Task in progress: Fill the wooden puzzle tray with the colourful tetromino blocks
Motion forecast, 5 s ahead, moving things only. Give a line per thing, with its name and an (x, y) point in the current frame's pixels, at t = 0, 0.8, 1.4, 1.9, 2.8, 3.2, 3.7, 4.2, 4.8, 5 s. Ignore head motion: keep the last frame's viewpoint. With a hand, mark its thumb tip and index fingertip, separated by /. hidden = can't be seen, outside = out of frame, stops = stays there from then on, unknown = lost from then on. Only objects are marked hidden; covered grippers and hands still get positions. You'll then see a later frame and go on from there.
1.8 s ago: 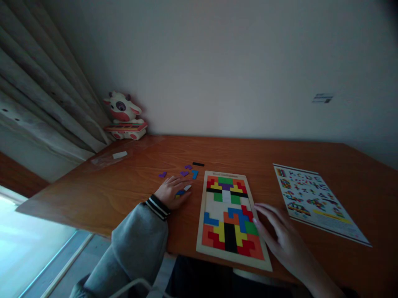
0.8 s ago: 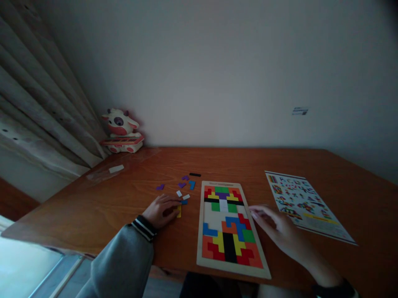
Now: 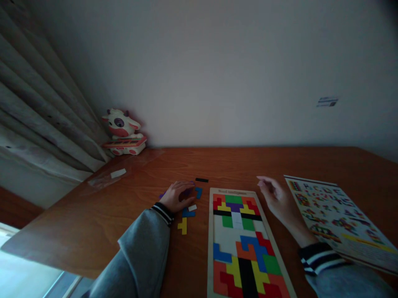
purple block: hidden (188, 187) (210, 198) (244, 204) (263, 227) (262, 227) (260, 226) (263, 229) stops
small white block: (192, 208) (192, 208) (192, 208) (192, 208) (192, 208) (192, 208) (191, 208) (189, 209) (241, 214) (262, 217)
left hand: (194, 198)/(195, 186) (187, 190)/(191, 185) (206, 201)/(210, 202) (227, 214)/(233, 210) (235, 243)/(239, 230) (235, 243)/(238, 230) (212, 217)/(215, 210) (204, 213)/(206, 207) (250, 227)/(242, 218) (255, 249)/(250, 239)
right hand: (261, 184)/(258, 179) (264, 184)/(260, 180) (247, 194)/(242, 191) (248, 208)/(240, 201) (263, 226)/(260, 227) (261, 228)/(259, 224) (262, 225)/(258, 225) (268, 217)/(262, 213) (248, 217)/(244, 217) (264, 215)/(258, 214)

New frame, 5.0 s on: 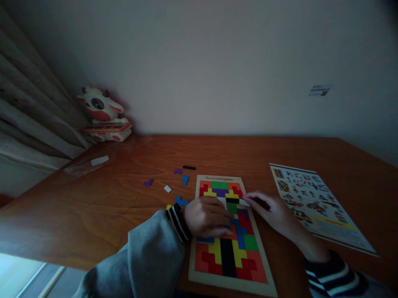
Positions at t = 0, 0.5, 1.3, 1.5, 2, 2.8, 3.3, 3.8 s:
black straight block: (189, 167) (189, 167) (189, 167) (189, 167) (189, 167) (189, 172) (190, 172) (223, 215)
left hand: (233, 232)/(230, 223) (233, 245)/(235, 234) (219, 215)/(225, 211) (192, 191)/(197, 187) (180, 202)/(182, 189) (186, 173)/(188, 170) (189, 175)/(194, 173) (215, 221)/(223, 221)

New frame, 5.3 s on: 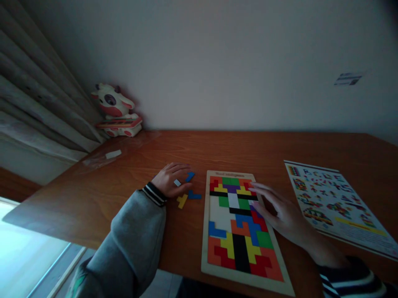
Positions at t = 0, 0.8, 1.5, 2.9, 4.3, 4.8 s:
blue L-shaped block: (194, 195) (194, 195) (194, 195) (182, 180) (190, 186) (190, 184)
blue L-shaped block: (190, 176) (190, 176) (190, 176) (180, 171) hidden hidden
purple block: (186, 167) (186, 167) (186, 167) hidden (189, 171) (190, 174)
left hand: (190, 185)/(194, 173) (216, 233)/(223, 228) (177, 207)/(182, 174) (188, 189)/(190, 170) (191, 192)/(195, 182) (193, 189)/(196, 180)
right hand: (256, 204)/(251, 190) (256, 200)/(252, 192) (259, 197)/(255, 189) (239, 173)/(237, 165) (242, 171)/(241, 164) (242, 171)/(242, 163)

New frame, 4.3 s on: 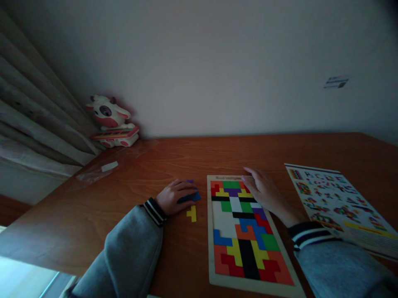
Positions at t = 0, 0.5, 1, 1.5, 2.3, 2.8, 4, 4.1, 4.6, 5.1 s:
blue L-shaped block: (192, 198) (192, 196) (195, 197) (196, 197) (218, 202) (219, 193) (218, 212) (217, 211) (215, 207) (214, 205)
left hand: (194, 203)/(197, 192) (195, 201)/(198, 190) (198, 204)/(200, 190) (201, 204)/(202, 189) (220, 210)/(220, 194) (215, 195)/(213, 193) (223, 227)/(221, 212) (221, 223)/(221, 212) (212, 210)/(221, 210) (188, 192)/(190, 184)
right hand: (245, 178)/(243, 170) (245, 178)/(243, 169) (244, 178)/(242, 168) (244, 178)/(241, 167) (219, 200)/(217, 196) (223, 199)/(223, 192) (237, 180)/(234, 174) (237, 180)/(234, 175) (237, 180)/(234, 176) (260, 170)/(259, 167)

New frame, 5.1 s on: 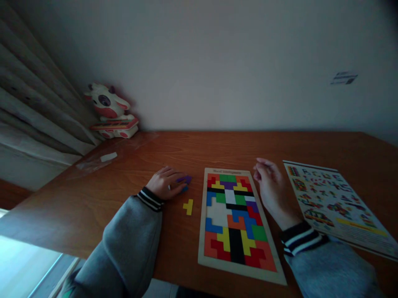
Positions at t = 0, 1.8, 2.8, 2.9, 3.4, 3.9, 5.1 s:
blue L-shaped block: (185, 190) (197, 189) (212, 200) (217, 204) stops
left hand: (185, 185)/(187, 177) (194, 190)/(201, 185) (209, 202)/(212, 202) (211, 206)/(215, 208) (218, 217)/(221, 209) (193, 187)/(196, 180) (198, 206)/(200, 191)
right hand: (257, 165)/(257, 162) (252, 168)/(250, 165) (248, 168)/(247, 166) stops

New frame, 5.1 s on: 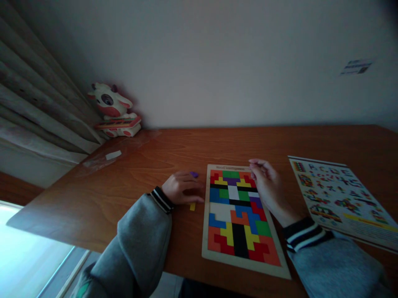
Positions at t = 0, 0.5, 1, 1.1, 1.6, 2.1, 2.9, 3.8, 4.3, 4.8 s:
yellow T-shaped block: (193, 206) (190, 204) (192, 198) (193, 196) (210, 202) (230, 209) stops
purple block: (184, 175) (184, 175) (184, 175) (184, 175) (184, 175) (184, 175) hidden (202, 182) (224, 216) (223, 215)
left hand: (201, 202)/(203, 187) (189, 216)/(196, 201) (190, 207)/(194, 192) (192, 203)/(194, 192) (196, 188)/(197, 185) (232, 225)/(231, 216) (207, 193)/(213, 188) (204, 186)/(206, 179) (225, 230)/(226, 221) (221, 220)/(226, 208)

